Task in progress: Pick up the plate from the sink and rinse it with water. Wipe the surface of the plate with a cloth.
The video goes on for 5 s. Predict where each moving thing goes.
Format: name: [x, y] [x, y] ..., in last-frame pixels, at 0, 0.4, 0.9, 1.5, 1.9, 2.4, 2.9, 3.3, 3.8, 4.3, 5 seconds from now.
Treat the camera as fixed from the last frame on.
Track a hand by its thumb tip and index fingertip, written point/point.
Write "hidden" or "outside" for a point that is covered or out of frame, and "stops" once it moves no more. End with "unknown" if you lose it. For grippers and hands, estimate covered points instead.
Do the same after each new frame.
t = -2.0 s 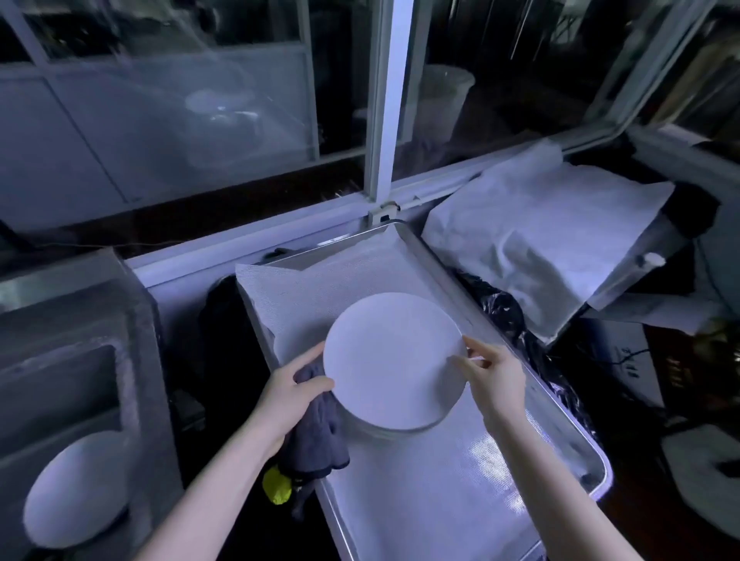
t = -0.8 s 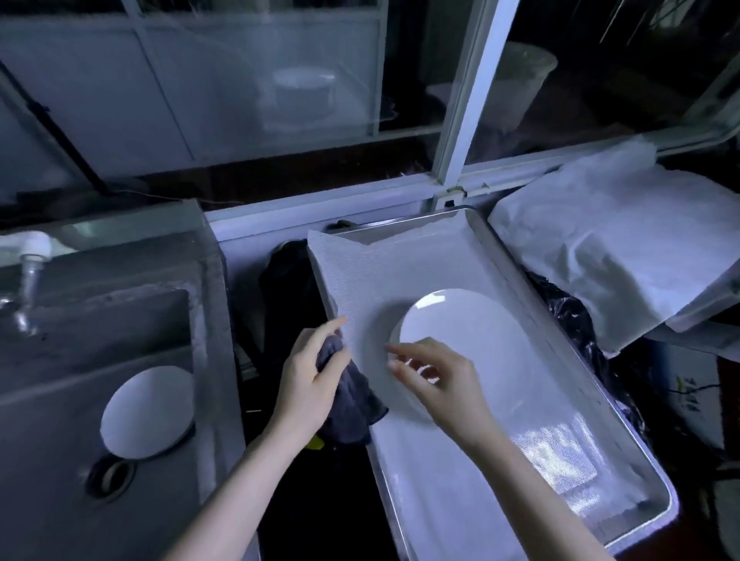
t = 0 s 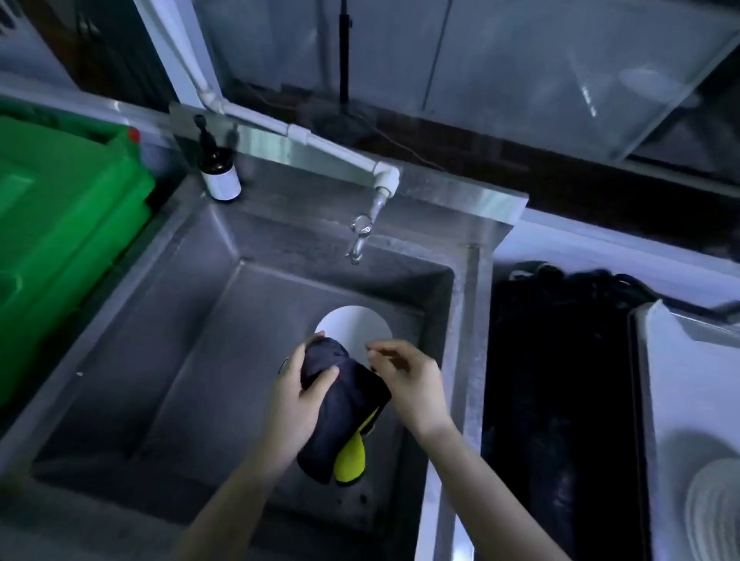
white round plate: [354, 335] [354, 335] [352, 336] [352, 341] [345, 344] [358, 347] [391, 355] [403, 383] [436, 382] [447, 347] [414, 348]
dark gray and yellow cloth: [340, 411] [324, 360] [333, 362] [329, 365] [316, 367] [293, 355] [337, 343] [366, 396] [427, 430] [455, 422] [426, 402]
left hand: [332, 370]/[331, 340] [322, 334]/[322, 318] [336, 339]/[336, 329] [331, 341]/[329, 332] [316, 346]/[321, 335] [281, 362]/[301, 330] [376, 400]/[369, 312] [414, 354]/[437, 297] [467, 388]/[500, 335] [502, 403]/[543, 334] [482, 370]/[529, 308]
right hand: [373, 357]/[367, 353] [380, 338]/[383, 332] [375, 346]/[390, 342] [375, 350]/[388, 347] [373, 346]/[373, 352] [393, 345]/[398, 362] [444, 359]/[431, 371] [474, 390]/[460, 413] [505, 405]/[504, 440] [517, 380]/[527, 417] [490, 382]/[491, 403]

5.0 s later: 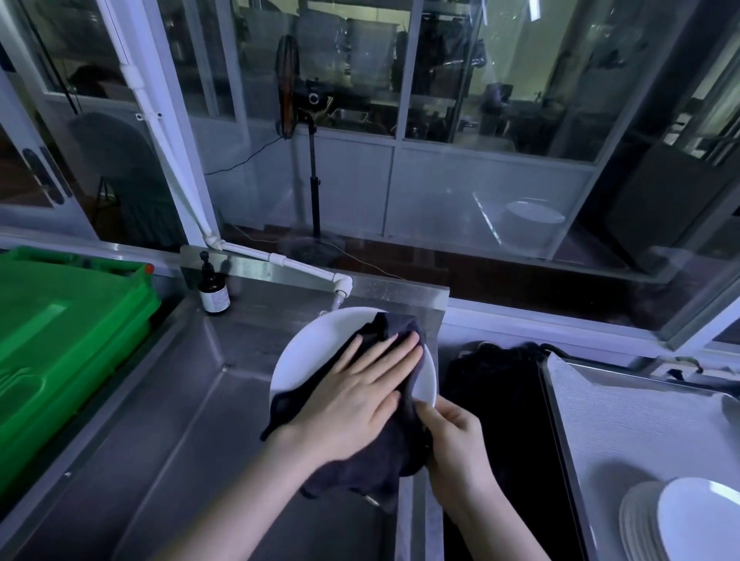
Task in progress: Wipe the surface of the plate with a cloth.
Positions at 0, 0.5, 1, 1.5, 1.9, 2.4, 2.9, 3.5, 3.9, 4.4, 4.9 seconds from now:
white round plate: [354, 385] [360, 384] [371, 412] [378, 413] [362, 433] [344, 376] [356, 380] [347, 371] [302, 430] [269, 379] [280, 380]
dark gray and yellow cloth: [361, 416] [346, 415] [349, 447] [330, 454] [301, 447] [302, 440] [306, 441] [305, 450] [226, 435] [230, 437] [214, 419]
left hand: [396, 389]/[417, 343] [374, 392]/[373, 339] [346, 366]/[334, 350] [345, 368]/[332, 365] [353, 391]/[344, 375] [293, 352]/[286, 363] [303, 351]/[298, 355] [292, 361]/[286, 359] [287, 376]/[264, 377] [222, 363]/[221, 365] [239, 353]/[236, 357]
right hand: [409, 404]/[409, 417] [403, 401]/[392, 413] [413, 393]/[413, 414] [406, 355]/[423, 382] [361, 371]/[381, 387] [395, 347]/[400, 356] [411, 325]/[434, 366] [418, 342]/[410, 387] [301, 361]/[318, 378] [309, 351]/[317, 377] [314, 335]/[323, 365]

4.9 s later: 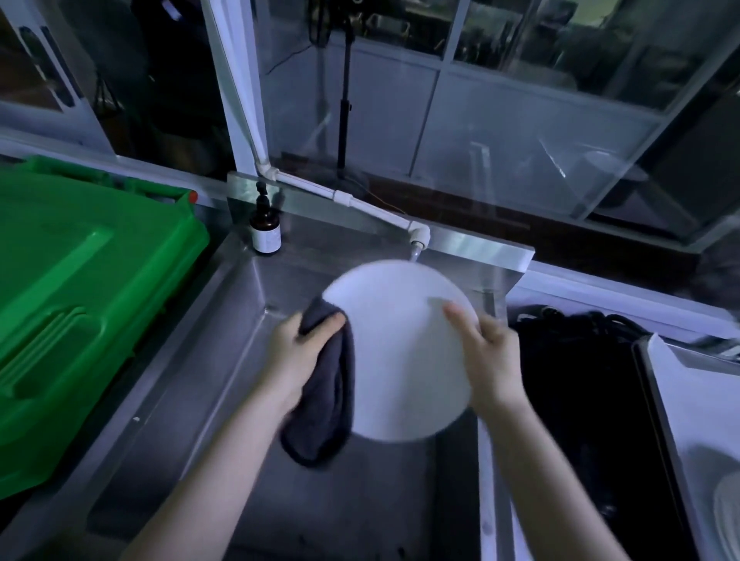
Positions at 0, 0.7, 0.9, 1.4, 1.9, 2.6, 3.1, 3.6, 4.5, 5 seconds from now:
white round plate: [397, 350] [398, 378] [386, 349] [393, 400] [401, 379] [384, 332] [384, 335] [385, 350] [414, 344] [431, 306]
dark gray and yellow cloth: [321, 387] [316, 395] [346, 416] [310, 395] [313, 396] [353, 413] [314, 397] [349, 323] [328, 389] [371, 355]
left hand: [344, 315]/[339, 319] [357, 325]/[350, 324] [326, 328]/[324, 336] [364, 337]/[355, 334] [359, 322]/[353, 317] [325, 329]/[320, 332] [305, 298]/[312, 303] [391, 334]/[392, 277] [353, 307]/[361, 261] [400, 362]/[407, 310]
right hand: [442, 303]/[446, 337] [424, 315]/[436, 344] [442, 326]/[431, 350] [403, 327]/[436, 356] [429, 321]/[432, 330] [448, 337]/[448, 328] [403, 385]/[370, 366] [412, 338]/[397, 350] [464, 337]/[439, 337] [490, 302]/[450, 296]

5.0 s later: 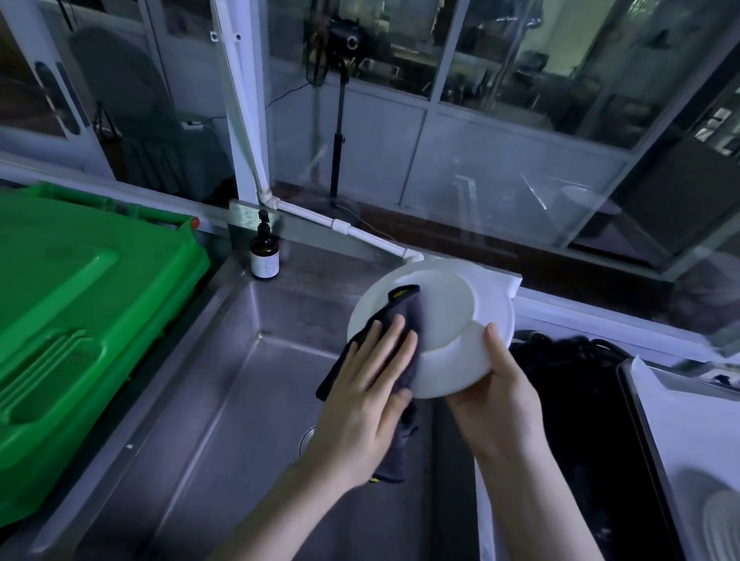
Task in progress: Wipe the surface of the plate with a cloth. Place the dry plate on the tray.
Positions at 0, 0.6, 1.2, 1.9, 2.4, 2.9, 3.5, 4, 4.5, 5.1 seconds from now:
white round plate: [431, 329] [395, 351] [414, 350] [387, 373] [434, 364] [469, 383] [535, 401] [653, 438] outside outside
dark gray and yellow cloth: [376, 376] [381, 412] [375, 380] [381, 412] [369, 424] [409, 442] [497, 494] [631, 519] outside outside
left hand: [404, 382]/[409, 333] [433, 346]/[455, 306] [422, 380]/[436, 330] [436, 337]/[458, 308] [388, 369]/[396, 330] [410, 347]/[419, 327] [524, 371]/[510, 343] [627, 430]/[625, 388] outside outside
right hand: [486, 325]/[448, 320] [441, 352]/[413, 348] [464, 344]/[433, 341] [437, 370]/[416, 379] [483, 358]/[460, 355] [518, 392]/[491, 392] [558, 470]/[539, 421] outside outside outside

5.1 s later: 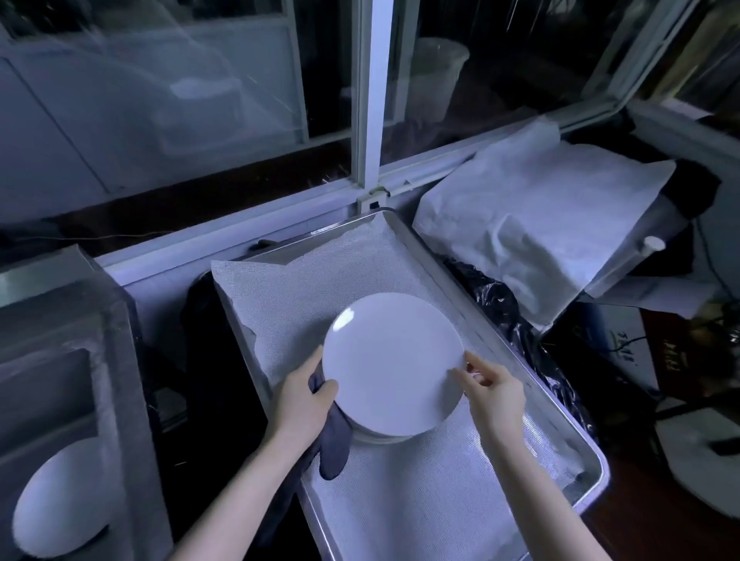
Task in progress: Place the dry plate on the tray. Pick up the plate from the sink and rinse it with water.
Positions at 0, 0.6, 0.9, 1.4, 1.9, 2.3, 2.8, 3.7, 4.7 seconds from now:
white round plate: [62, 497] [62, 497] [62, 497] [62, 497] [62, 497] [62, 497] [73, 489] outside outside
dark gray and yellow cloth: [320, 443] [304, 455] [208, 470] outside outside outside [20, 507] outside outside
left hand: [327, 384]/[340, 342] [322, 382]/[314, 340] [203, 393]/[199, 364] outside outside outside [16, 501]/[12, 480] outside outside
right hand: [456, 376]/[459, 379] [447, 366]/[457, 346] [282, 404]/[274, 388] outside outside [71, 474]/[100, 453] [96, 474]/[124, 459] [8, 518]/outside outside

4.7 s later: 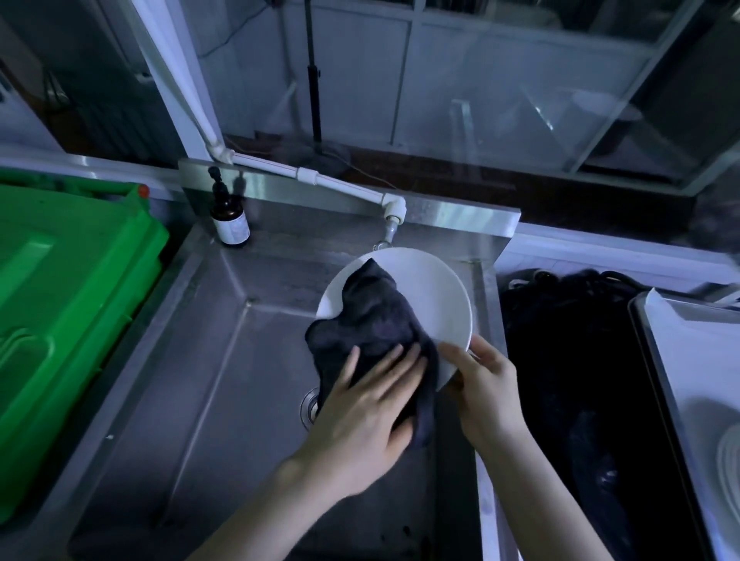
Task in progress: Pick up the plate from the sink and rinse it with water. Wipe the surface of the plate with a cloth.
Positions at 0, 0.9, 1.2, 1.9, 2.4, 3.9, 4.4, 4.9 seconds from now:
white round plate: [395, 324] [371, 358] [389, 348] [362, 370] [399, 378] [390, 398] [383, 426] [373, 374]
dark gray and yellow cloth: [370, 345] [368, 377] [355, 347] [357, 352] [348, 392] [328, 404] [318, 423] [315, 407]
left hand: [409, 415]/[419, 360] [402, 367]/[411, 314] [391, 380]/[410, 333] [410, 384]/[422, 327] [362, 325]/[334, 316] [365, 339]/[338, 330] [364, 364]/[357, 345] [316, 329]/[307, 335]
right hand: [439, 348]/[431, 334] [431, 375]/[413, 355] [434, 366]/[422, 354] [419, 377]/[402, 363] [455, 334]/[438, 336] [389, 322]/[421, 346] [378, 345]/[413, 368] [415, 340]/[414, 341]

